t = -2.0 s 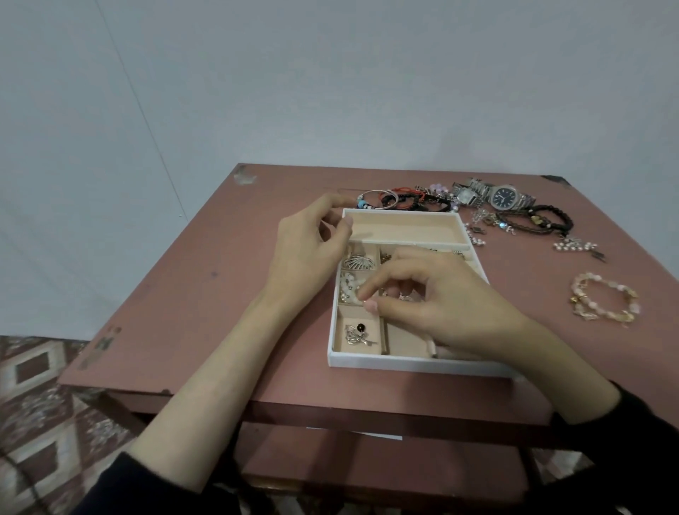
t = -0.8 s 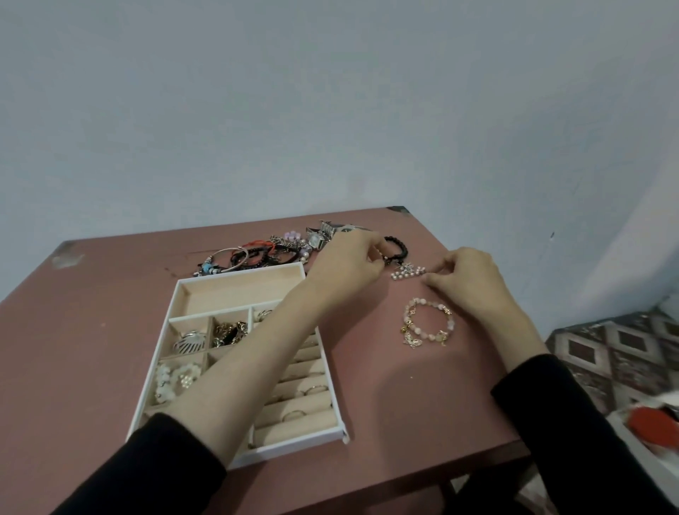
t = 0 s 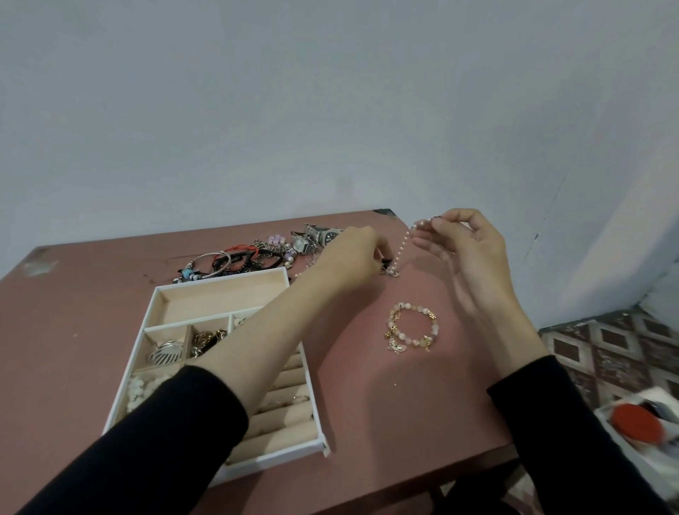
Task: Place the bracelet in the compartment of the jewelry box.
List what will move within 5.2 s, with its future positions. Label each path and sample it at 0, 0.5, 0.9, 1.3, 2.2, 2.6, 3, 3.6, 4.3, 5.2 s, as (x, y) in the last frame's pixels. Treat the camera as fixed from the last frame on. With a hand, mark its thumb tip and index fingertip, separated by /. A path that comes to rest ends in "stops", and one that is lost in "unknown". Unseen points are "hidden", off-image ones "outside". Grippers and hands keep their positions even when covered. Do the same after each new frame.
white pearl strand bracelet: (406, 238) (420, 230) (410, 234) (368, 230) (71, 452) (111, 494) (111, 494) (111, 494) hidden hidden
thin silver pearl bracelet: (390, 272) (394, 271) (390, 276) (318, 226) (116, 329) (125, 358) (128, 414) (132, 462) hidden hidden
pearl bracelet with clasp chain: (301, 284) (301, 284) (301, 284) (301, 284) (301, 284) (301, 284) (301, 284) (301, 284) (301, 284) (305, 264)
left hand: (372, 260)/(390, 257) (389, 270)/(394, 263) (375, 261)/(376, 265) (319, 221)/(321, 226) (103, 325)/(123, 318) (111, 347)/(130, 344) (119, 398)/(134, 402) (129, 451)/(144, 442) (302, 280)/(308, 275) (301, 242)/(309, 237)
right hand: (435, 223)/(442, 221) (452, 211)/(461, 211) (443, 216)/(453, 213) (405, 198)/(416, 194) (106, 396)/(108, 388) (121, 429)/(108, 442) (239, 287)/(237, 294) (245, 281)/(241, 288) (349, 243)/(347, 250) (367, 243)/(364, 247)

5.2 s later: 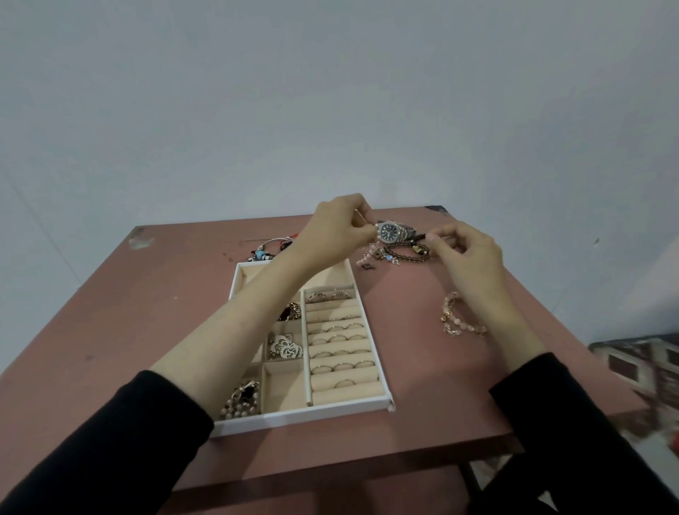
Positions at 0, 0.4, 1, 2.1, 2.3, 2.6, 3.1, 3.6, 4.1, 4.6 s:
pearl bracelet with clasp chain: (370, 250) (395, 243) (348, 211) (246, 362) (254, 379) (250, 396) (242, 394) stops
pink bead bracelet with gold charms: (459, 315) (459, 315) (431, 272) (275, 312) (276, 307) (281, 299) (275, 312) (281, 333) stops
left hand: (368, 229)/(375, 226) (390, 197)/(390, 194) (347, 170)/(346, 166) (250, 365)/(249, 358) (252, 381)/(255, 370) (260, 392)/(267, 373) (231, 280)/(244, 265) (234, 279)/(245, 269) stops
right hand: (428, 234)/(425, 237) (458, 290)/(452, 280) (424, 251)/(435, 257) (286, 281)/(286, 285) (288, 277)/(288, 281) (290, 271)/(292, 275) (279, 288)/(283, 290) (282, 314)/(287, 317) (269, 337)/(273, 341) (292, 328)/(273, 325)

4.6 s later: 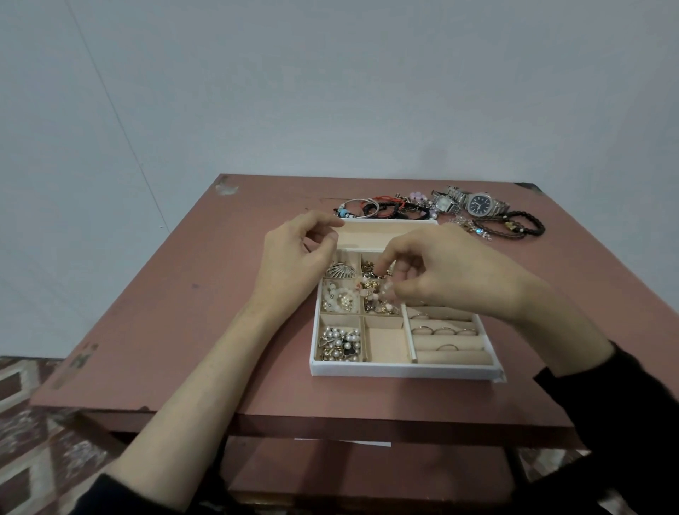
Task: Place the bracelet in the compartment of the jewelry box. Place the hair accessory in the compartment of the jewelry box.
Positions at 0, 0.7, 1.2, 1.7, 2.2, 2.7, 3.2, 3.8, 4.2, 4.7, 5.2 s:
black bead bracelet with gold charm: (523, 223) (523, 223) (523, 223) (523, 222) (524, 221) (553, 197) (560, 196) (498, 202) (390, 251) (349, 289) (361, 249)
brown bead bracelet: (500, 227) (500, 227) (500, 227) (500, 227) (500, 227) (520, 229) (514, 208) (408, 203) (339, 224) (324, 229) (319, 232)
left hand: (335, 231)/(348, 223) (334, 232)/(347, 224) (334, 233)/(346, 224) (403, 208)/(414, 202) (477, 209)/(494, 212) (506, 226)/(497, 226) (514, 188)/(510, 186) (396, 175)/(395, 173) (319, 202)/(325, 197) (306, 211)/(310, 206) (304, 211)/(306, 207)
right hand: (392, 285)/(373, 280) (375, 300)/(362, 295) (376, 287)/(355, 296) (491, 223)/(474, 222) (539, 229)/(536, 229) (570, 182)/(575, 181) (577, 179)/(582, 179) (508, 184)/(512, 179) (404, 231)/(398, 221) (367, 264)/(358, 253) (373, 224)/(369, 218)

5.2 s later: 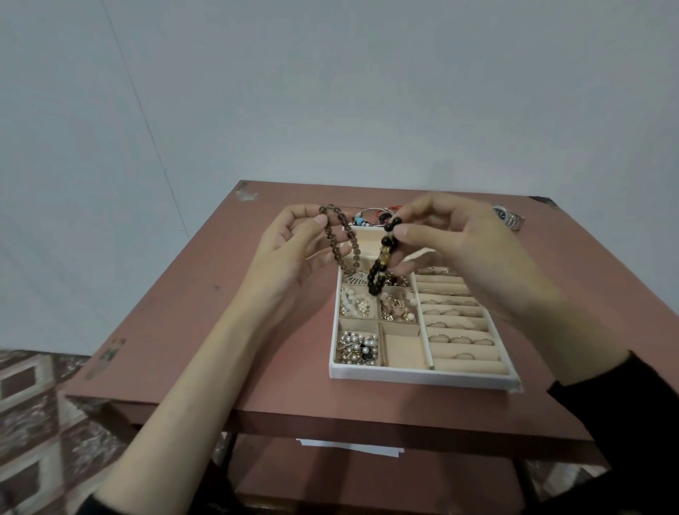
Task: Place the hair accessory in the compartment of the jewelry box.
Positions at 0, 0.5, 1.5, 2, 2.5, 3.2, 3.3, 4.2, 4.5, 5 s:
black bead bracelet with gold charm: (384, 256) (361, 254) (349, 273) (357, 275) (360, 273) stops
brown bead bracelet: (341, 239) (328, 235) (320, 231) (320, 231) (383, 266) (408, 344) (407, 343) (405, 343) (402, 348) (404, 350)
left hand: (326, 219)/(328, 215) (317, 214)/(318, 207) (306, 207)/(307, 204) (307, 208)/(308, 204) (374, 236)/(381, 230) (400, 341)/(409, 343) (397, 342)/(411, 343) (422, 328)/(443, 315) (406, 338)/(414, 332) (407, 348)/(411, 339)
right hand: (394, 233)/(391, 227) (369, 233)/(367, 232) (354, 272)/(334, 268) (363, 261)/(358, 265) (455, 226)/(446, 222) (454, 228)/(445, 224) (459, 226)/(449, 222) (507, 213)/(497, 214) (523, 208)/(506, 214) (529, 208)/(510, 213)

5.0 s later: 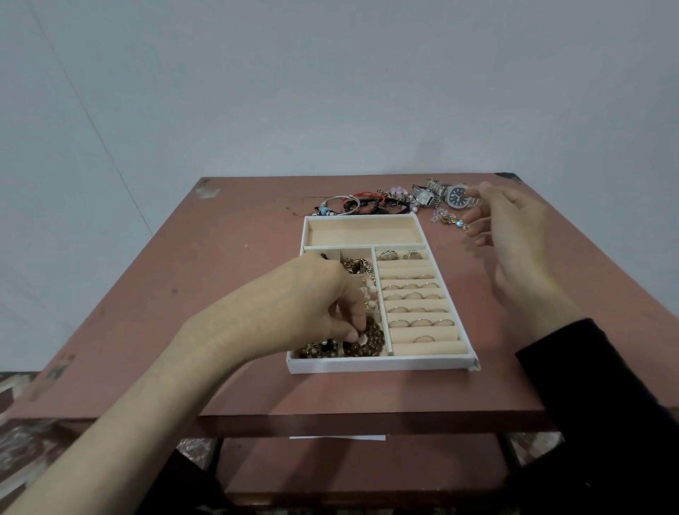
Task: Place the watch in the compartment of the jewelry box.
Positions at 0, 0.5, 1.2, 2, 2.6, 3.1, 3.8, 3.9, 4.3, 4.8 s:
silver chain bracelet with blue stone: (459, 223) (459, 223) (510, 165) (521, 153) (499, 157) (423, 139) (352, 227) (351, 226) (324, 185) (319, 281)
clear crystal bracelet: (439, 216) (439, 216) (439, 216) (442, 201) (445, 187) (359, 188) (323, 218) (323, 219) (318, 220) (318, 221)
left hand: (366, 337)/(371, 327) (432, 240)/(435, 235) (427, 208)/(432, 207) (456, 211)/(440, 218) (441, 164)/(444, 173) (347, 158)/(355, 169) (308, 197)/(317, 203) (307, 199)/(316, 205) (301, 197)/(308, 202) (303, 197)/(309, 202)
right hand: (484, 185)/(466, 191) (465, 223)/(464, 224) (513, 175)/(513, 177) (523, 162)/(525, 161) (502, 168)/(502, 168) (429, 150)/(431, 148) (360, 231)/(358, 229) (359, 230)/(358, 228) (332, 188)/(333, 190) (323, 273)/(322, 277)

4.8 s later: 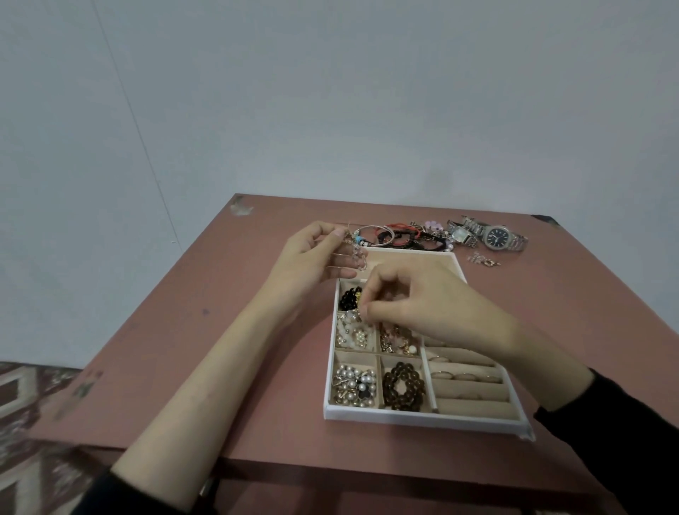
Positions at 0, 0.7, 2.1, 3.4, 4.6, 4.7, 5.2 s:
silver chain bracelet with blue stone: (358, 319) (360, 336) stops
clear crystal bracelet: (359, 254) (359, 256) (371, 274) (401, 387) stops
small gold chain bracelet: (484, 260) (484, 260) (484, 260) (484, 260) (498, 237) (498, 235) (466, 240)
dark braided cord bracelet: (429, 242) (429, 242) (429, 242) (429, 242) (428, 245) (428, 245) (408, 195)
left hand: (345, 228)/(351, 235) (345, 227)/(352, 235) (363, 249)/(376, 260) (451, 348)/(437, 338) (446, 249)/(436, 246) (447, 233)/(437, 237) (422, 175)/(416, 184)
right hand: (364, 312)/(362, 316) (368, 308)/(383, 318) (432, 260)/(427, 265) (534, 232)/(529, 237) (502, 231)/(509, 231) (505, 229)/(510, 229) (479, 234)/(476, 233)

